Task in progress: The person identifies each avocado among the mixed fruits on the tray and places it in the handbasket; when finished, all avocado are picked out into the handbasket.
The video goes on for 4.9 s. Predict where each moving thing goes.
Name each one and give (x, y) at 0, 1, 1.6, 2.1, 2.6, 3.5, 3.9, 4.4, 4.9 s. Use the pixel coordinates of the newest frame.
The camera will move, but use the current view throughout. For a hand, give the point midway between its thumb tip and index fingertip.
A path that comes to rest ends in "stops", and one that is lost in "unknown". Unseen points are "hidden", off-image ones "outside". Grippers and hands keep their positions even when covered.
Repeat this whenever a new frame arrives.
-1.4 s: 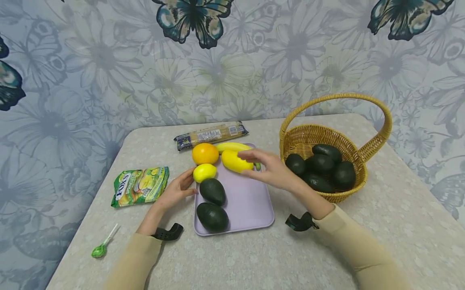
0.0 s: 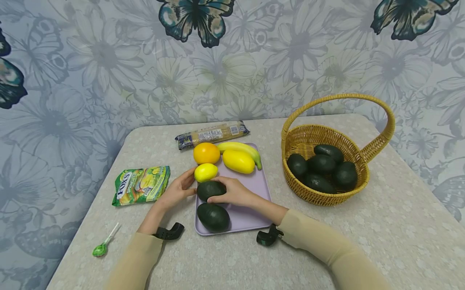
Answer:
dark green avocado: (211, 191) (224, 168) (291, 131) (320, 135) (311, 134) (299, 144) (298, 148) (304, 149) (304, 149)
right hand: (204, 190) (216, 166) (283, 130) (312, 133) (301, 132) (289, 143) (290, 146) (293, 140) (297, 144)

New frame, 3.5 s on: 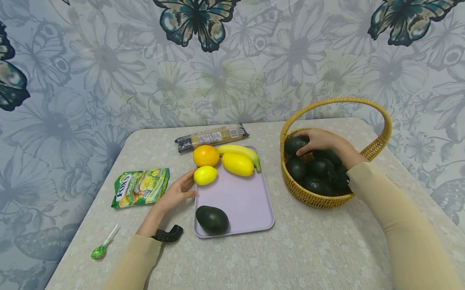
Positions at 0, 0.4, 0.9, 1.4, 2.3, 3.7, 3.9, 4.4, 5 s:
dark green pear-shaped avocado: (212, 220) (212, 220) (212, 220) (212, 220) (212, 220) (214, 214) (232, 189) (299, 147) (323, 130)
right hand: (288, 145) (289, 149) (292, 143) (295, 146) (219, 202) (210, 213) (229, 190) (295, 146) (315, 129)

